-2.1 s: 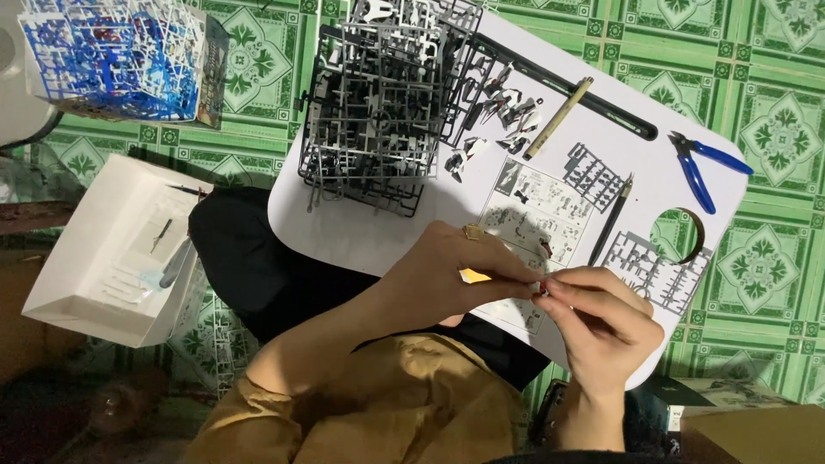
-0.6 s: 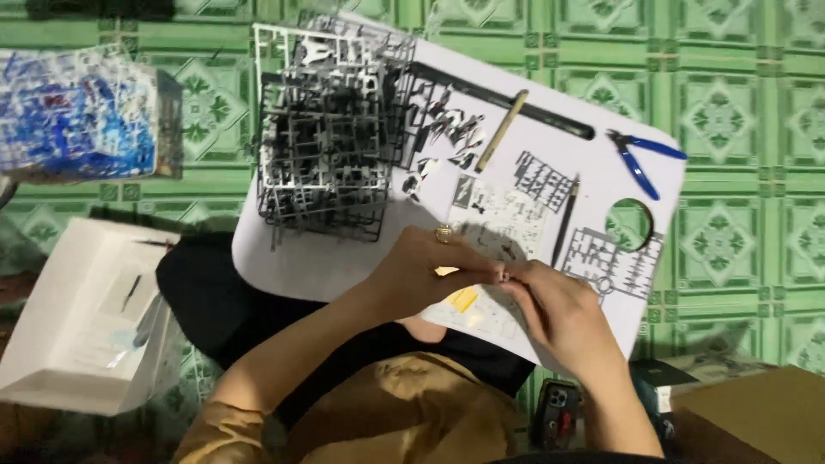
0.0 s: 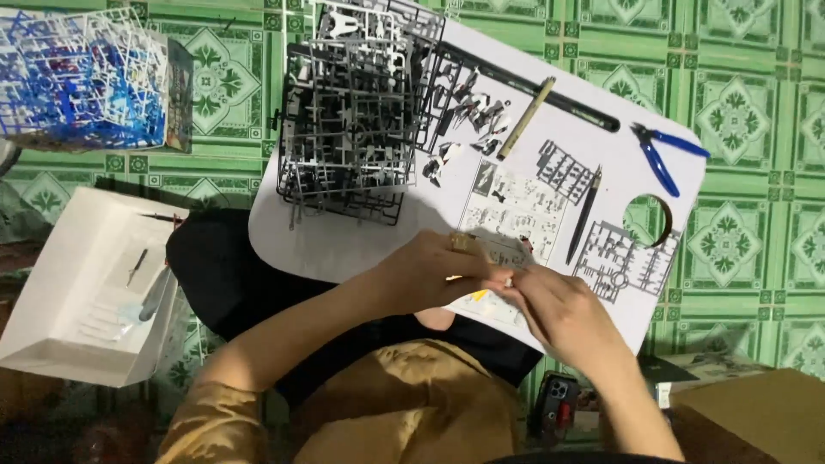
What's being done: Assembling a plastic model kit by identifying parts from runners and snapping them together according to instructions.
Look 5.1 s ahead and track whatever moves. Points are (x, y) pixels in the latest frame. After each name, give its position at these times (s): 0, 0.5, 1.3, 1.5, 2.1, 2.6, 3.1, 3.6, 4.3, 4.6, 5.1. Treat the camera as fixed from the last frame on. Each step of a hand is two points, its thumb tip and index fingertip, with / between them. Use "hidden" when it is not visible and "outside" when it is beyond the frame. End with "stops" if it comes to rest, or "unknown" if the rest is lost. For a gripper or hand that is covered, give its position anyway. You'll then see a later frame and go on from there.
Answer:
small red and white model part: (508, 280) (455, 235) (554, 263) (547, 268) (503, 265) (485, 243) (523, 245) (544, 251) (539, 259) stops
small black model part: (498, 196) (499, 192) (600, 260) (602, 264) (601, 260) (576, 260) (550, 255) (551, 253) (545, 262) (546, 268) (549, 269)
left hand: (498, 285)/(490, 283) (450, 239)/(452, 223) (552, 265)/(559, 252) (543, 273)/(546, 260) (496, 266)/(509, 244) (479, 244)/(491, 232) (515, 246)/(526, 232) (540, 259)/(543, 240) (535, 265)/(540, 249) (536, 271)/(544, 254) (540, 271)/(550, 252)
right hand: (500, 296)/(510, 299) (490, 203)/(505, 192) (602, 267)/(583, 258) (602, 273)/(584, 265) (608, 266)/(603, 254) (586, 264)/(575, 255) (552, 260)/(551, 250) (541, 260)/(554, 251) (534, 278)/(552, 260) (536, 280)/(550, 262) (545, 277)/(559, 261)

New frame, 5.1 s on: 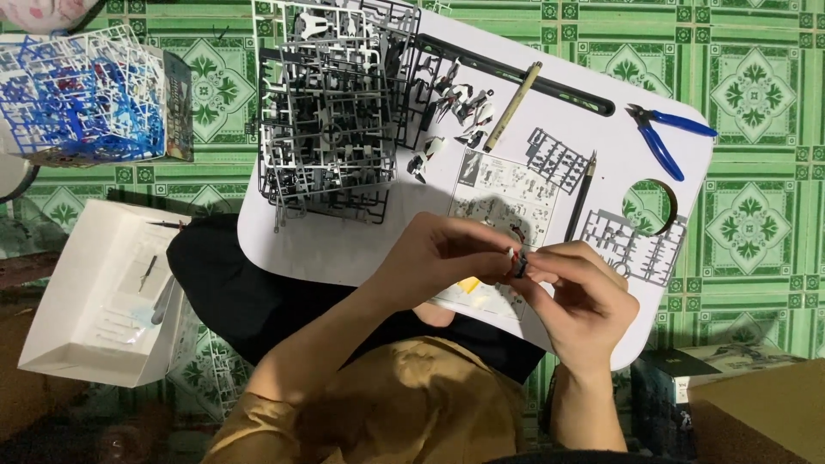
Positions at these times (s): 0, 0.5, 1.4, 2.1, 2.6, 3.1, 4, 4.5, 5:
small red and white model part: (513, 259) (518, 251) (509, 236) (498, 231) (476, 242) hidden hidden (450, 236) (466, 224)
red, white and black model subassembly: (515, 232) (515, 232) (515, 232) (515, 232) (515, 232) (515, 232) (515, 232) (515, 232) (535, 258)
left hand: (510, 267)/(521, 246) (520, 258)/(519, 240) (510, 251)/(510, 221) (495, 242)/(498, 234) (475, 254)/(481, 250) (474, 302)/(482, 276) (455, 298)/(464, 283) (448, 245)/(449, 230) (471, 230)/(473, 211)
right hand: (519, 272)/(532, 255) (525, 266)/(540, 246) (510, 240)/(513, 227) (506, 232)/(509, 231) (478, 252)/(479, 251) (474, 303)/(471, 290) (462, 295)/(458, 288) (514, 250)/(532, 227) (534, 267)/(546, 262)

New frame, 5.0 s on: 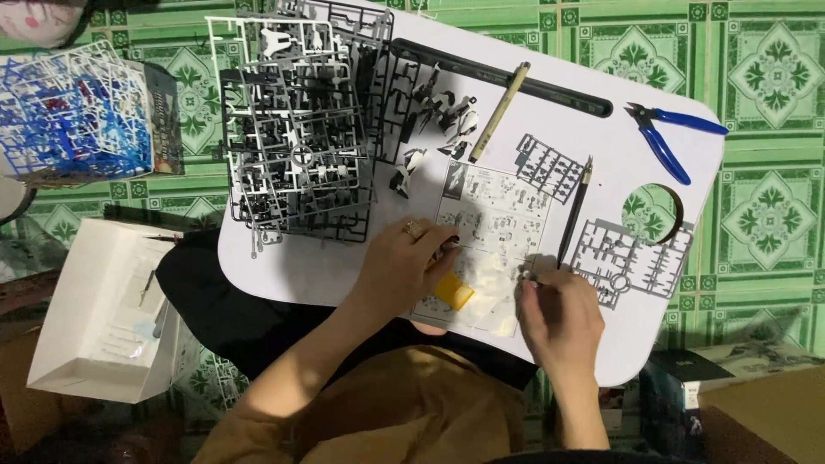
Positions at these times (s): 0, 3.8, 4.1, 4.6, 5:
instruction sheet: (485, 249) (478, 248) (468, 251) stops
red, white and black model subassembly: (527, 275) (463, 191) stops
left hand: (457, 249)/(458, 230) (430, 302)/(416, 271) (438, 309)/(425, 283) (423, 347)/(425, 300) (431, 319)/(431, 313)

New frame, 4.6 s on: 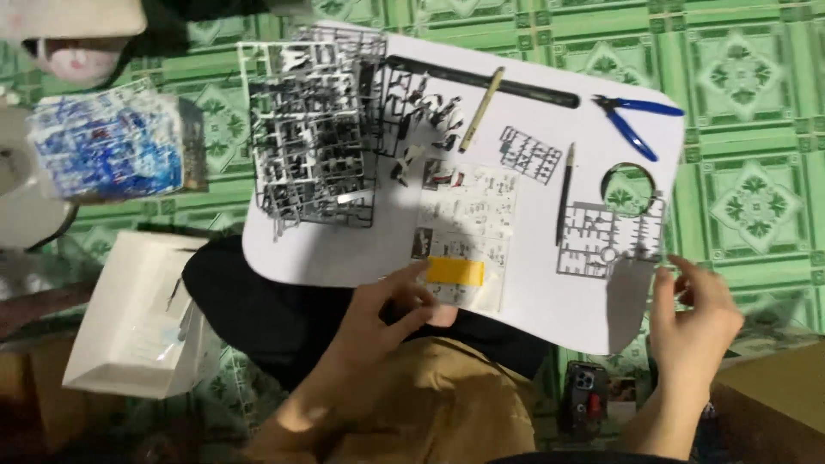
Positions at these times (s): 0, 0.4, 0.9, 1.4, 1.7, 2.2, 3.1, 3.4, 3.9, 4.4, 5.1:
blue-handled nippers: (627, 117) (627, 117) (627, 117) (627, 117) (627, 117) (627, 117) (627, 117) (627, 117) (622, 107) (621, 195) (609, 236)
black hobby knife: (565, 195) (565, 195) (565, 195) (565, 195) (565, 195) (565, 195) (498, 183) (514, 190) stops
large grey runner with ring: (610, 238) (610, 238) (608, 242) (620, 220) (623, 222) (503, 227) (417, 230) (420, 232) (395, 231) (392, 232) (435, 229)
left hand: (425, 305)/(425, 263) (432, 283)/(432, 277) (452, 279)/(451, 266) (453, 280)/(453, 272) (463, 271)/(465, 258) (466, 257)/(472, 242) (380, 250)/(390, 238) (381, 251)/(392, 239) (365, 247)/(376, 236) (365, 246)/(373, 235) (407, 245)/(417, 230)
right hand: (664, 273)/(668, 261) (643, 244)/(671, 224) (637, 232)/(675, 219) (683, 241)/(676, 244) (683, 231)/(671, 235) (592, 223)/(581, 227) (486, 197)/(506, 199) (593, 140)/(615, 108) (621, 122)/(638, 91) (631, 196)/(608, 191) (582, 225)/(583, 223)

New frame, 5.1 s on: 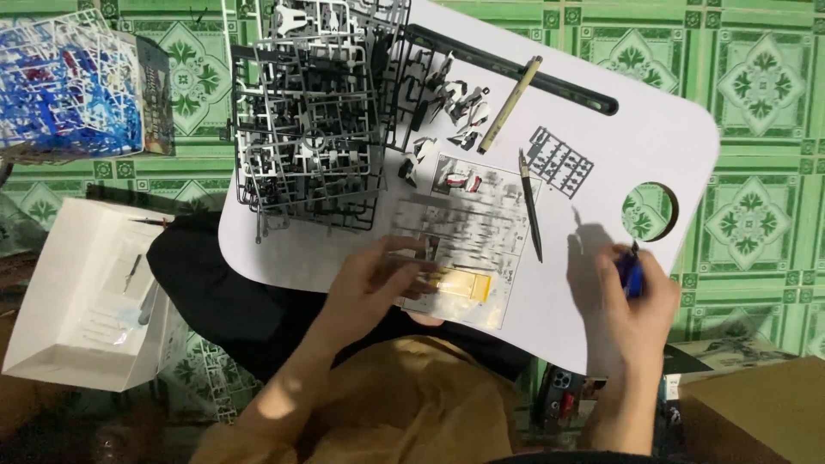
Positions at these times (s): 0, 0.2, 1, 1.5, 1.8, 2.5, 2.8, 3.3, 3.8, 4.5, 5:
blue-handled nippers: (630, 271) (631, 209) (645, 273) (621, 315) (614, 339) (693, 338) (728, 363) (709, 366) (680, 349) (680, 356) (667, 366)
large grey runner with ring: (445, 245) (407, 253) (392, 251) (390, 270) stops
small dark grey runner: (559, 161) (559, 161) (582, 217) (565, 267) (541, 292) (600, 320) (631, 345) (617, 349) (612, 330) (596, 324) (588, 342)
left hand: (416, 269)/(427, 250) (377, 283)/(387, 263) (357, 269)/(329, 250) (402, 284)/(401, 267) (509, 334)/(510, 244) (560, 365)/(567, 286) (594, 394)/(619, 312) (595, 363)/(588, 340) (587, 335)/(562, 340) (520, 323)/(526, 319) (527, 342)/(531, 338)
right hand: (604, 255)/(605, 252) (591, 212)/(614, 188) (598, 259)/(632, 228) (573, 302)/(616, 265) (557, 324)/(609, 287) (645, 333)/(656, 299) (676, 351)/(684, 330) (659, 357)/(644, 362) (646, 343)/(631, 354) (641, 344)/(639, 345) (629, 358)/(624, 356)

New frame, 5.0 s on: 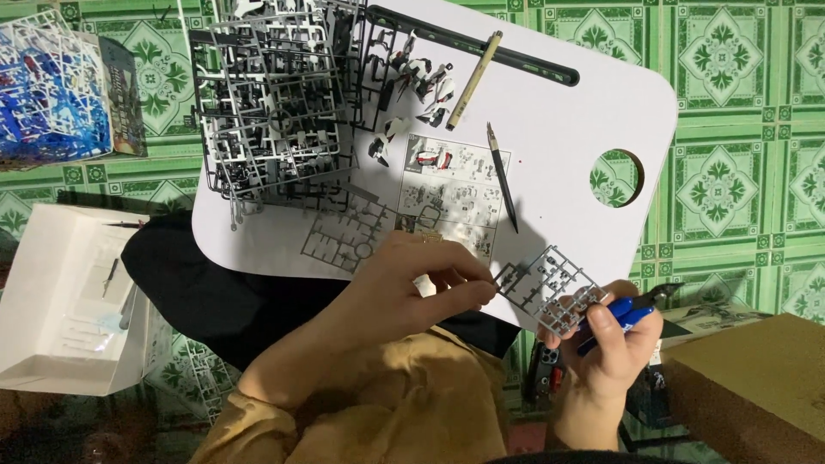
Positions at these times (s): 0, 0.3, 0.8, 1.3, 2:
blue-handled nippers: (628, 312) (634, 282) (664, 257) (659, 232) (624, 129)
small dark grey runner: (548, 289) (557, 262) (567, 243) (578, 249) (646, 128)
left hand: (489, 292)/(495, 289) (499, 268)/(508, 263) (500, 262)/(504, 250) (523, 241)/(525, 253) (552, 97)/(562, 112)
right hand: (593, 308)/(589, 308) (601, 279)/(597, 277) (623, 252)/(618, 251) (657, 237)/(614, 220) (587, 103)/(599, 87)

